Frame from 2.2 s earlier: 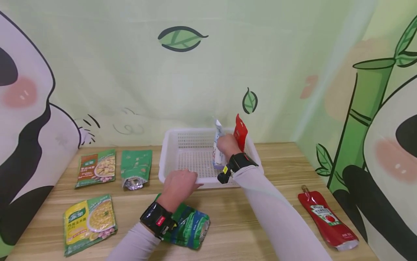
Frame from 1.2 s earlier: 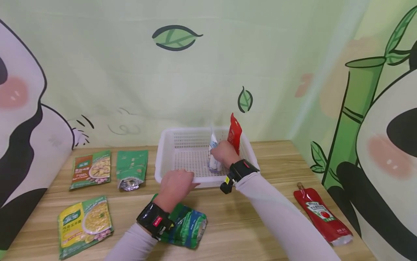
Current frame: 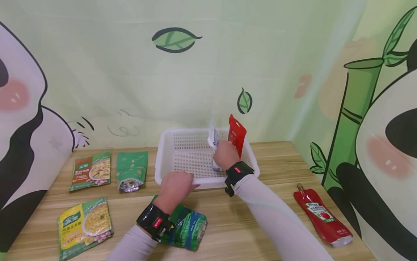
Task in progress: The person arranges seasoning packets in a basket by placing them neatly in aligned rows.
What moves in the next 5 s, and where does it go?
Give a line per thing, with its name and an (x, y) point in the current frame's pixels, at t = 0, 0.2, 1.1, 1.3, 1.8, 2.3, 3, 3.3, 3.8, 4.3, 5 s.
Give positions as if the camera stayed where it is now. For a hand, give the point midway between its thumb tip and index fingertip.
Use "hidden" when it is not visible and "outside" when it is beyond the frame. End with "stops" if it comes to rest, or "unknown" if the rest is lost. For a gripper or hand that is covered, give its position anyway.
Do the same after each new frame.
white and blue seasoning packet: (214, 146) (215, 147) (217, 146) (218, 146) (220, 151) (220, 152) stops
left hand: (193, 180) (194, 179) (193, 180) (193, 180) (193, 180) (194, 180) (193, 180) (193, 180) (192, 180) (188, 180) (178, 189)
right hand: (214, 152) (214, 151) (217, 151) (217, 151) (220, 154) (220, 153) (222, 166) (219, 178) stops

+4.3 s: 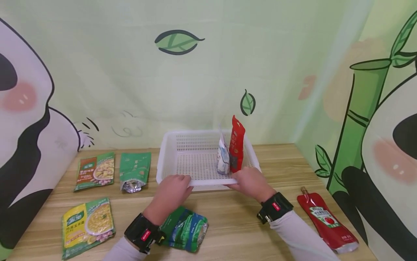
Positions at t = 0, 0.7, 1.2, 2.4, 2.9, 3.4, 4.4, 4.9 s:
dark green salt pouch with blue stripe: (182, 228) (182, 228) (177, 226) (173, 225) (172, 225) (173, 225) (174, 226) (181, 220)
left hand: (190, 182) (180, 191) (166, 197) (161, 195) (161, 191) (170, 199) (171, 204) (181, 199)

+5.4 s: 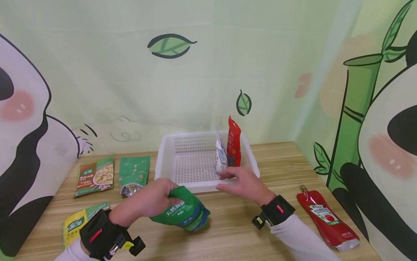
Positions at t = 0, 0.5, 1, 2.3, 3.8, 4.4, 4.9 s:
dark green salt pouch with blue stripe: (182, 209) (189, 206) (191, 203) (206, 163) (193, 171) (193, 160) (193, 149)
left hand: (184, 198) (190, 193) (191, 191) (202, 172) (194, 168) (191, 159) (191, 146)
right hand: (214, 178) (196, 197) (192, 205) (202, 174) (199, 185) (219, 184) (218, 181)

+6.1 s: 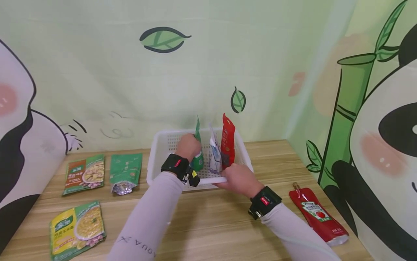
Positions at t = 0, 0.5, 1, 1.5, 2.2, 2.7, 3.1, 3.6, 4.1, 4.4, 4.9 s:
left hand: (196, 144) (199, 144) (204, 146) (205, 148) (206, 150) (205, 153) (203, 155) (175, 153) (124, 174) (126, 176) (128, 177)

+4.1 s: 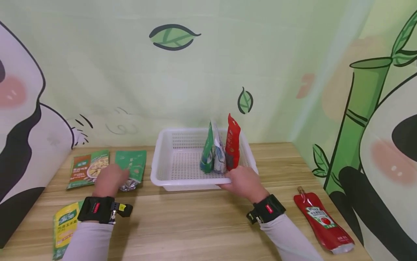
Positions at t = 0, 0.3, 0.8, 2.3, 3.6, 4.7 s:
light green salt pouch with silver bottom: (131, 168) (130, 169) (130, 168) (131, 161) (154, 151) (202, 177)
left hand: (128, 171) (130, 173) (132, 174) (135, 169) (161, 162) (203, 185)
right hand: (220, 181) (219, 181) (220, 181) (220, 181) (220, 181) (226, 152)

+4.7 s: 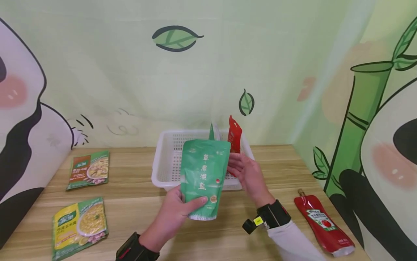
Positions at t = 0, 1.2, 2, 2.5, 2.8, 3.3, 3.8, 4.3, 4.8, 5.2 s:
light green salt pouch with silver bottom: (204, 178) (216, 172) (224, 162) (200, 164) (192, 163) (196, 163) (197, 159) (193, 146) stops
left hand: (204, 187) (203, 180) (221, 168) (213, 165) (202, 160) (202, 163) (196, 159) (191, 145) (194, 139) (196, 140)
right hand: (227, 153) (206, 165) unknown

